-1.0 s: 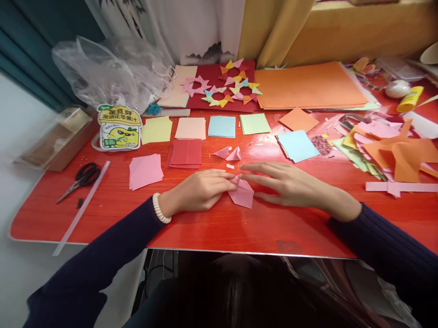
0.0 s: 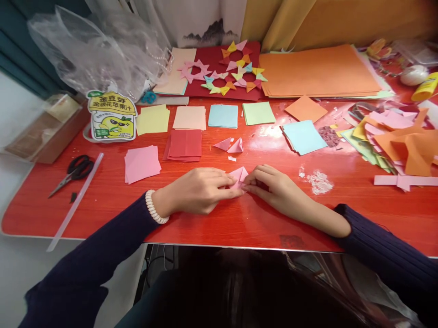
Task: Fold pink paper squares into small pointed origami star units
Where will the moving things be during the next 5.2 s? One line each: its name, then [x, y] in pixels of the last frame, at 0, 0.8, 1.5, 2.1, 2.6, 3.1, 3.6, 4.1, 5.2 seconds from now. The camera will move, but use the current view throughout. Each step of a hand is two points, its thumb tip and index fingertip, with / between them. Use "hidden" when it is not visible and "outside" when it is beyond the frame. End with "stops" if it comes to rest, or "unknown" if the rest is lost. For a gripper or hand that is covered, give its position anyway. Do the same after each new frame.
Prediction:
left hand: [223, 191]/[242, 194] [226, 195]/[240, 194] [226, 194]/[239, 196] [231, 192]/[233, 191] [236, 179]/[232, 180] [235, 172]/[231, 176] [236, 172]/[232, 173] [238, 173]/[234, 172] [244, 174]/[244, 173]
right hand: [245, 185]/[253, 190] [259, 202]/[247, 191] [270, 187]/[261, 185] [257, 196]/[247, 190] [253, 177]/[246, 181] [247, 172]/[251, 178] [248, 173]/[250, 176] [253, 173]/[252, 179] [248, 178]/[246, 181]

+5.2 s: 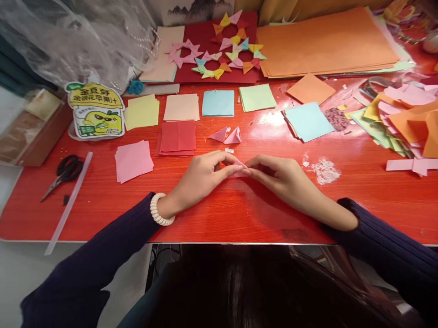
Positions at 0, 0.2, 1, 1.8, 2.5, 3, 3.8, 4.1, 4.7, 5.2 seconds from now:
pink origami paper: [239, 169] [239, 170] [239, 168] [239, 171] [239, 173] [239, 175] [240, 175] [241, 174] [241, 178] [241, 177]
left hand: [242, 167]/[242, 166] [240, 167]/[242, 170] [242, 171]/[225, 181] [234, 174]/[231, 180] [237, 175]/[236, 171] [235, 176]/[236, 176] [233, 175]/[238, 175] [233, 176]/[240, 174] [234, 189]/[242, 180] [230, 192]/[245, 188]
right hand: [246, 172]/[244, 175] [247, 171]/[244, 175] [247, 171]/[247, 179] [245, 174]/[247, 172] [248, 172]/[248, 170] [246, 173]/[249, 173] [252, 172]/[245, 176] [253, 177]/[246, 180] [250, 186]/[247, 184] [252, 185]/[248, 185]

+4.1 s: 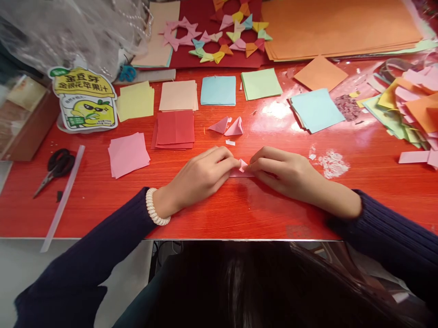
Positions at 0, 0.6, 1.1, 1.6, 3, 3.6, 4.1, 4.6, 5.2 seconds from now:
left hand: [234, 170]/[241, 167] [235, 184]/[244, 174] [231, 187]/[247, 183] [234, 187]/[245, 181] [242, 165]/[232, 159] [247, 165]/[235, 177] [242, 160]/[240, 147] [247, 185]/[261, 156] [243, 180]/[255, 160]
right hand: [255, 171]/[247, 174] [253, 181]/[248, 179] [254, 180]/[250, 180] [254, 181]/[246, 174] [247, 170]/[250, 167] [236, 184]/[242, 195] [238, 189]/[244, 199] [240, 182]/[245, 196] [246, 180]/[229, 177]

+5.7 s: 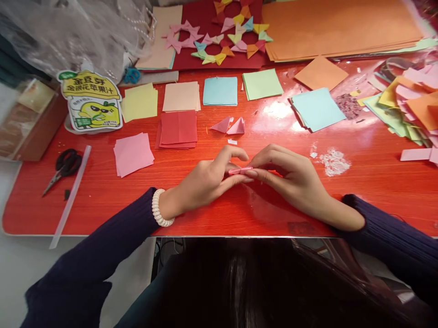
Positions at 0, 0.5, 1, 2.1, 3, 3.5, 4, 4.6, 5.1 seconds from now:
pink origami paper: [243, 171] [246, 166] [239, 164] [245, 189] [243, 167] [240, 172] [242, 168] [264, 116] [264, 116]
light blue paper square: [318, 108] [318, 108] [318, 108] [318, 108] [318, 108] [318, 108] [318, 108] [318, 108] [319, 96]
left hand: [248, 180]/[246, 162] [247, 170]/[238, 175] [249, 168]/[243, 169] [244, 175]/[248, 180] [244, 162]/[238, 171] [242, 169]/[238, 178] [242, 155]/[239, 165] [218, 130]/[225, 137] [217, 131]/[225, 142]
right hand: [251, 172]/[251, 173] [251, 173]/[243, 171] [247, 175]/[243, 175] [248, 185]/[263, 194] [250, 169]/[250, 178] [243, 182]/[251, 187] [247, 175]/[256, 182] unknown

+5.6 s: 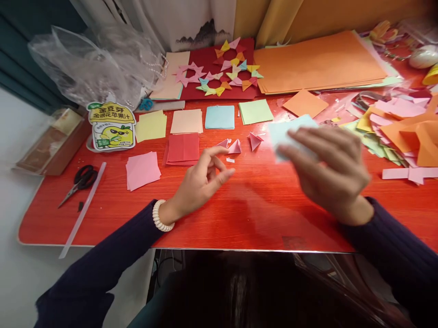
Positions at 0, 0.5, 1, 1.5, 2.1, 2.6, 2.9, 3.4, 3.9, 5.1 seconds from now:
light blue paper square: [287, 139] [248, 173] [242, 172] [239, 177] [237, 179] [237, 179] [237, 178] [237, 181] [237, 181] [242, 159]
left hand: [233, 175]/[230, 150] [233, 185]/[247, 183] [235, 172]/[232, 171] [237, 173]/[238, 173] [238, 174]/[239, 174] [238, 174]/[240, 170] [238, 174]/[240, 172] [248, 194]/[241, 194] [244, 189]/[239, 197] [216, 154]/[221, 158]
right hand: [280, 164]/[266, 157] [258, 167]/[250, 160] [245, 186]/[240, 170] [242, 188]/[240, 184] [245, 179]/[245, 191] [245, 181]/[247, 191] [243, 180]/[247, 192] [245, 186]/[247, 195] [246, 187]/[252, 197] [257, 164]/[264, 181]

